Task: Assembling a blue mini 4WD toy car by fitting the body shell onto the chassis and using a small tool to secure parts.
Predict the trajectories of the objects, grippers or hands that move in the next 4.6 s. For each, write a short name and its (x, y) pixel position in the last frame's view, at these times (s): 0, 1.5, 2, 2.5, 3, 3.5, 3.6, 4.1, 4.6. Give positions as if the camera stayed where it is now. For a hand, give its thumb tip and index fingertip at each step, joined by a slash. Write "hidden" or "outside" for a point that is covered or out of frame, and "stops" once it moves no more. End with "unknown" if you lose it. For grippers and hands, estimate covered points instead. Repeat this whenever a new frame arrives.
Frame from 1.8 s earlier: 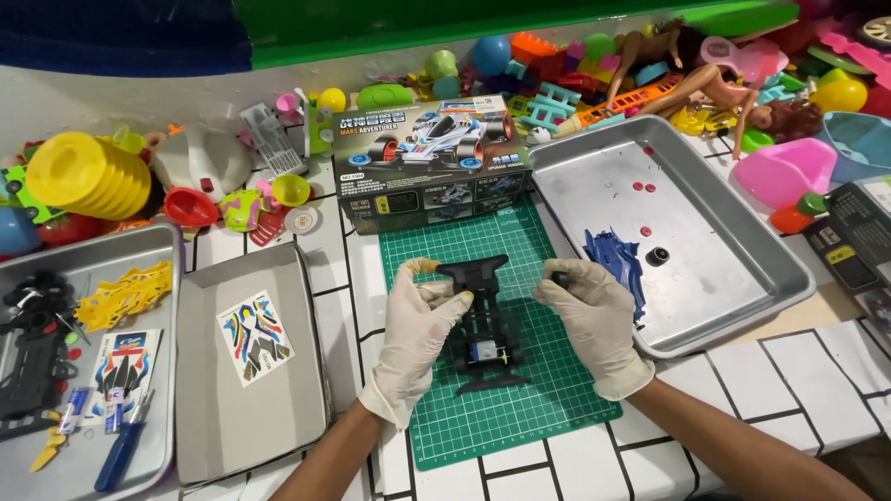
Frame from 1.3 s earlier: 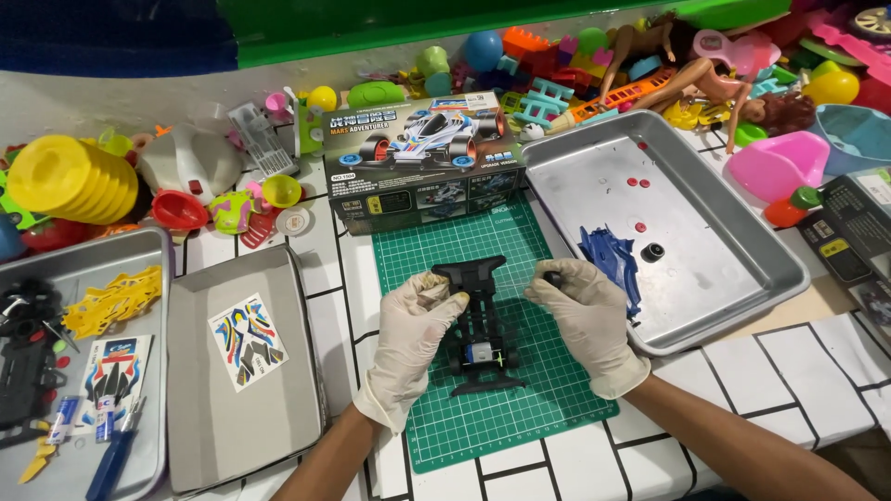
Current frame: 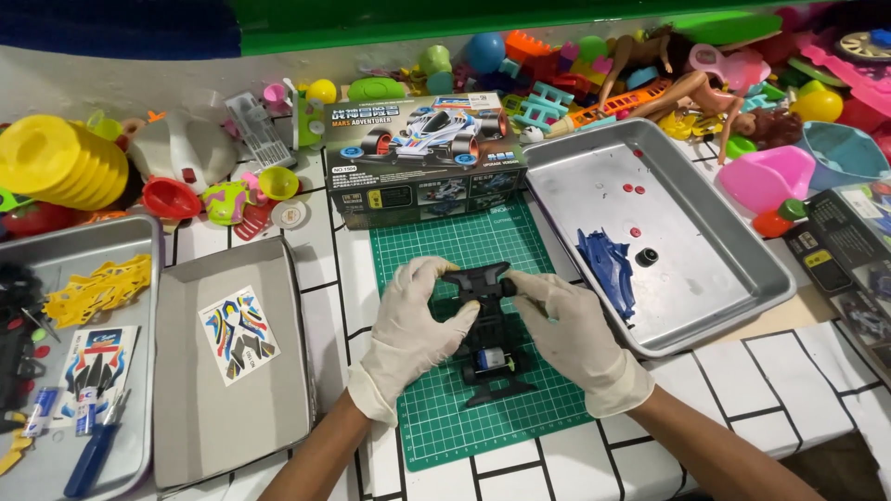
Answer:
small black wheel: (646, 257) (439, 289) (430, 305) (436, 308) (438, 306) (440, 304) (440, 305) hidden hidden
left hand: (476, 312)/(456, 273) (438, 297)/(434, 282) (438, 314)/(440, 290) (446, 315)/(448, 294) (443, 313)/(445, 294) (442, 313)/(445, 294) (444, 314)/(447, 296) (446, 315)/(443, 303) (451, 324)/(442, 301)
right hand: (517, 301)/(510, 275) (499, 286)/(493, 271) (499, 304)/(486, 285) (499, 303)/(488, 288) (498, 304)/(491, 288) (501, 304)/(492, 287) (500, 304)/(490, 289) (504, 307)/(499, 279) (509, 311)/(502, 287)

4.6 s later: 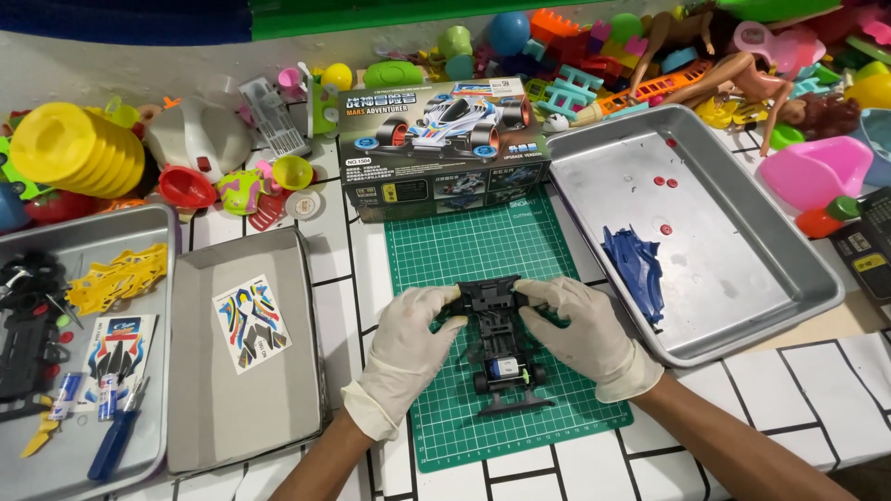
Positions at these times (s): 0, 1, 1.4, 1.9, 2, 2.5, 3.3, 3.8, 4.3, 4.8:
black toy car chassis: (501, 344) (495, 341) (490, 341) (489, 311) (479, 307) (476, 304) (494, 303) (502, 308) stops
blue car body shell: (633, 269) (633, 269) (633, 269) (633, 269) (633, 269) (639, 281) (662, 284) (677, 236) (664, 266) (674, 235)
small black wheel: hidden hidden hidden (499, 265) (487, 260) (472, 256) (460, 269) (470, 273) stops
left hand: (466, 321)/(457, 298) (458, 314)/(454, 290) (462, 313)/(459, 292) (468, 294)/(420, 280) (455, 290)/(397, 256) (457, 297)/(434, 262) (453, 324)/(454, 258) (467, 304)/(467, 263) (465, 305)/(463, 259) (453, 299)/(463, 256)
right hand: (526, 310)/(520, 285) (523, 308)/(519, 284) (517, 303)/(512, 284) (523, 290)/(512, 257) (546, 271)/(528, 247) (617, 251)/(627, 223) (640, 284)/(622, 245) (703, 228)/(689, 191) (675, 304)/(687, 254) (691, 270)/(704, 224)

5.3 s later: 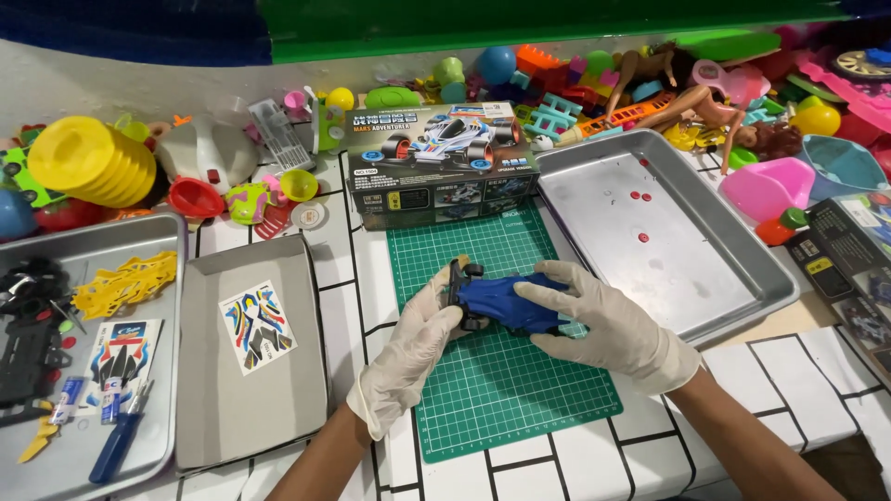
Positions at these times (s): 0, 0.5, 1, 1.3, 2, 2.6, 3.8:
black toy car chassis: (501, 302) (503, 306) (488, 291) (517, 293) (520, 338) (520, 348) (480, 303)
blue car body shell: (507, 302) (503, 304) (490, 288) (516, 292) (517, 357) (511, 367) (486, 316)
small black wheel: (473, 270) (473, 273) (446, 264) (464, 278) hidden hidden hidden
left hand: (471, 310)/(466, 256) (468, 312)/(471, 263) (458, 292)/(448, 256) (486, 324)/(479, 276) (505, 372)/(512, 323) (508, 377)/(504, 334) (484, 329)/(471, 298)
right hand: (538, 339)/(515, 282) (528, 342)/(508, 286) (545, 303)/(587, 232) (543, 301)/(545, 261) (505, 369)/(507, 328) (509, 373)/(506, 341) (649, 315)/(649, 332)

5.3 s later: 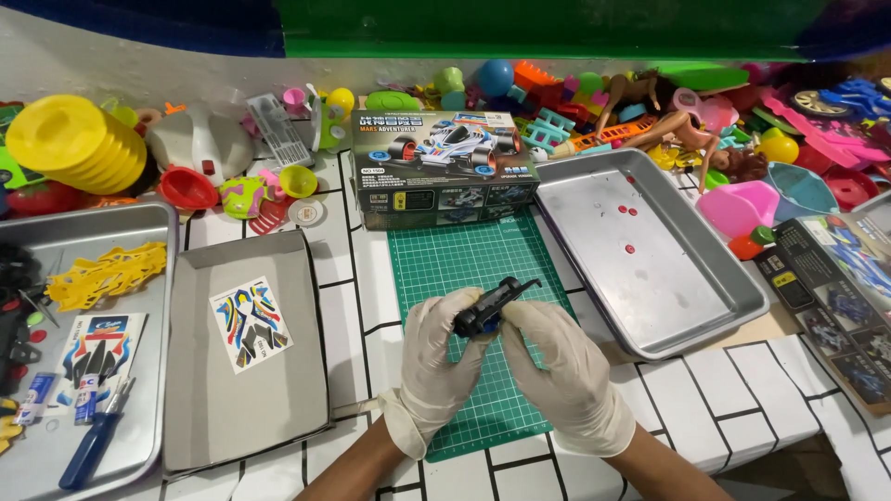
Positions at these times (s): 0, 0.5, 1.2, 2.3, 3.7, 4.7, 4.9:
black toy car chassis: (489, 305) (490, 305) (496, 330) (492, 343) (501, 345) (483, 316) (478, 308)
blue car body shell: (487, 326) (491, 320) (491, 347) (492, 345) (502, 346) (486, 313) (482, 305)
small black wheel: hidden hidden hidden (469, 301) (476, 306) (439, 296) (433, 296)
small black wheel: hidden hidden hidden (527, 307) (536, 314) (486, 266) (474, 259)
small red guide roller: (629, 248) (629, 248) (629, 248) (555, 272) (547, 287) (480, 241) (465, 236)
left hand: (487, 323)/(477, 298) (493, 330)/(482, 302) (502, 347)/(493, 312) (504, 327)/(490, 316) (508, 331)/(500, 320) (483, 292)/(446, 283) (476, 288)/(460, 278)
right hand: (510, 320)/(509, 310) (550, 328)/(564, 286) (498, 342)/(505, 301) (558, 278)/(554, 265) (546, 297)/(547, 281) (636, 214)/(625, 209) (640, 210)/(634, 207)

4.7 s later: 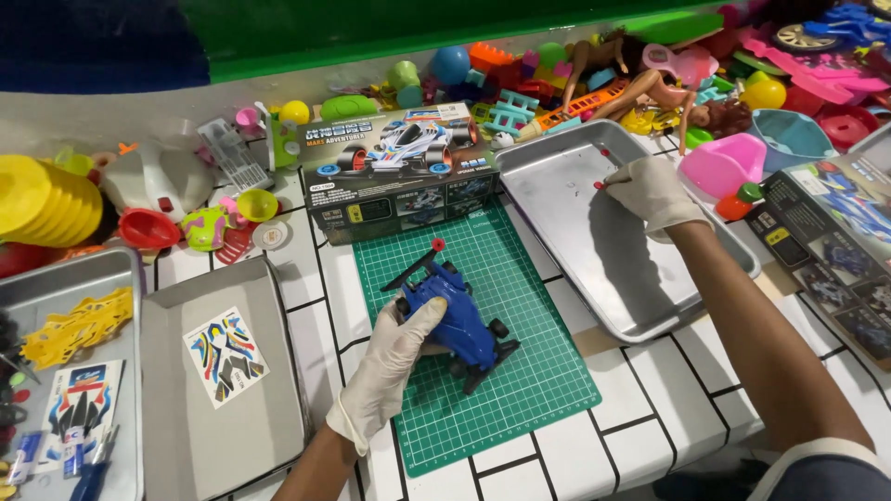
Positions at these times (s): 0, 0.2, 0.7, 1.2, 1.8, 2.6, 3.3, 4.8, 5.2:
black toy car chassis: (451, 320) (444, 313) (435, 307) (436, 304) (435, 303) (429, 299) (493, 388) (488, 387) (467, 346)
blue car body shell: (454, 317) (448, 310) (439, 305) (439, 303) (438, 302) (433, 298) (493, 385) (489, 383) (468, 343)
small black wheel: (404, 306) (396, 308) (385, 310) (384, 310) (383, 310) (377, 308) hidden hidden (415, 318)
small black wheel: (448, 269) (434, 264) (418, 260) (415, 260) (415, 260) (406, 257) (534, 345) (534, 350) (469, 287)
small red guide roller: (437, 245) (418, 243) (395, 242) (395, 241) (394, 241) (385, 241) (542, 320) (543, 325) (458, 264)
small red guide roller: hidden hidden (510, 293) (508, 299) (504, 301) (499, 294) (510, 474) (503, 471) (533, 382)
small red guide roller: (599, 185) (599, 185) (599, 185) (599, 185) (599, 185) (565, 208) (530, 232) (475, 301) (397, 299)
small red guide roller: (604, 152) (604, 152) (604, 152) (604, 152) (604, 152) (604, 152) (604, 152) (604, 152) (582, 189)
left hand: (442, 299)/(415, 289) (435, 295)/(425, 284) (420, 292)/(422, 276) (419, 289)/(418, 277) (417, 289)/(413, 280) (409, 287)/(408, 280) (485, 366)/(501, 349) (489, 369)/(508, 349) (460, 336)/(461, 314)
right hand: (612, 187)/(601, 183) (616, 182)/(611, 179) (511, 304)/(506, 282) (507, 313)/(500, 292) (506, 317)/(499, 297) (588, 196)/(589, 187) (533, 240)/(525, 229) (507, 259)/(504, 276) (604, 132)/(617, 157)

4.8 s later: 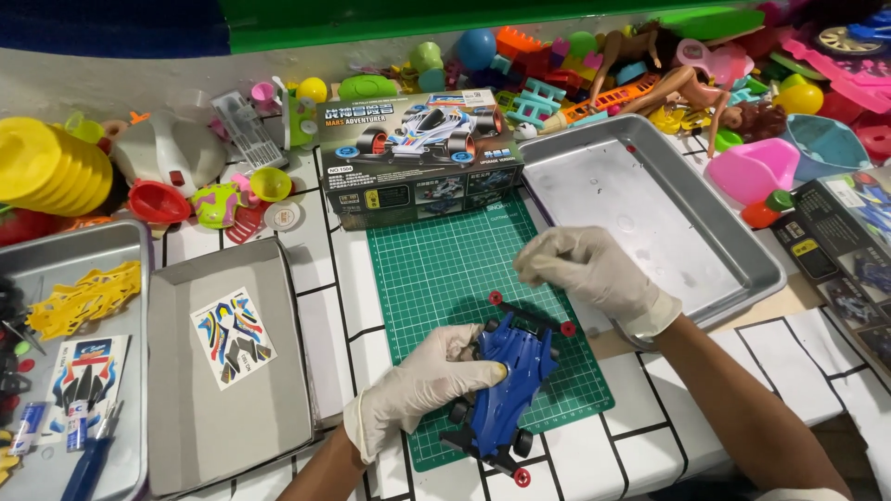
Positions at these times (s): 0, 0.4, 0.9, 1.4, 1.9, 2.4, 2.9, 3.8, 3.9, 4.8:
black toy car chassis: (504, 387) (482, 343) (463, 311) (454, 299) (451, 295) (450, 296) (447, 294) (497, 358) (505, 379) (507, 386)
blue car body shell: (505, 383) (484, 340) (463, 306) (455, 295) (453, 291) (453, 292) (450, 290) (499, 355) (507, 376) (508, 383)
small black wheel: hidden (431, 311) (413, 316) (407, 311) (406, 311) (407, 313) (402, 311) (448, 320) (460, 333) (468, 338)
small black wheel: (554, 352) (489, 283) hidden hidden hidden hidden hidden (508, 299) (525, 319) (533, 329)
small red guide roller: (568, 328) (480, 257) (419, 249) (400, 245) (397, 246) (399, 245) (393, 247) (497, 272) (519, 290) (530, 301)
small red guide roller: (522, 477) (552, 382) (533, 310) (520, 283) (517, 276) (517, 279) (515, 274) (565, 406) (569, 442) (563, 454)
small red guide roller: (496, 298) (414, 292) (384, 313) (376, 311) (377, 309) (378, 309) (373, 310) (433, 298) (450, 306) (460, 304)
small red guide roller: (631, 149) (603, 193) (568, 250) (530, 309) (514, 337) (509, 344) (508, 340) (493, 445) (489, 469) (482, 469)
left hand: (507, 370)/(525, 348) (477, 333)/(477, 309) (460, 315)/(440, 289) (452, 300)/(443, 279) (452, 295)/(447, 280) (452, 298)/(438, 281) (443, 298)/(430, 279) (485, 343)/(502, 330) (498, 362)/(513, 342) (501, 370)/(520, 353)
right hand: (530, 257)/(525, 273) (633, 129)/(643, 157) (639, 138)/(640, 136) (536, 317)/(530, 299) (519, 352)/(513, 323) (510, 348)/(508, 334) (506, 350)/(509, 332) (602, 193)/(597, 196) (582, 212)/(574, 210) (532, 306)/(528, 296)

